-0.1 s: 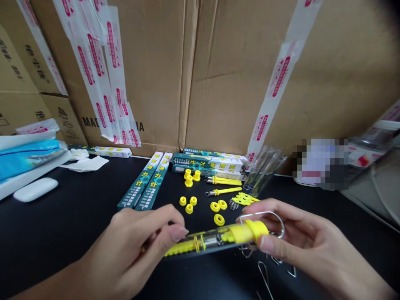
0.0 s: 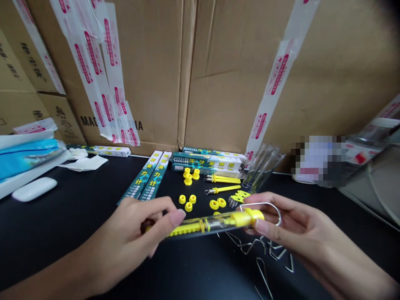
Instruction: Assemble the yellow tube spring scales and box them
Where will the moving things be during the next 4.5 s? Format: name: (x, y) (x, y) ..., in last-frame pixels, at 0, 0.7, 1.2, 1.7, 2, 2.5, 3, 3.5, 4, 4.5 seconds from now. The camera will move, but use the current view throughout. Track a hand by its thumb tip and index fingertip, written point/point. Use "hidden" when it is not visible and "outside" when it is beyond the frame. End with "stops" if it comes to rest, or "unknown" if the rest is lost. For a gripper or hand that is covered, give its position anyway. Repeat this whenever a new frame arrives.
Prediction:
yellow tube spring scale: (203, 225) (211, 207) (204, 202) (222, 201) (208, 205) (232, 216) (237, 203) (242, 202) (279, 176) (286, 172)
long teal and white box: (207, 161) (207, 161) (207, 161) (207, 161) (207, 161) (207, 161) (207, 161) (209, 161) (190, 146) (183, 216)
left hand: (184, 211)/(170, 239) (165, 203)/(176, 195) (148, 182)/(158, 187) (143, 178)/(149, 186) (153, 189)/(159, 195) (177, 227)/(184, 241) (179, 153)/(189, 152) (200, 165)/(203, 155) (184, 154)/(189, 139) (178, 210)/(185, 194)
right hand: (248, 218)/(239, 203) (247, 213)/(236, 198) (246, 216)/(231, 201) (272, 208)/(255, 202) (246, 209)/(234, 201) (262, 203)/(246, 188) (276, 189)/(259, 181) (280, 191)/(266, 179) (310, 170)/(307, 173) (325, 167)/(319, 166)

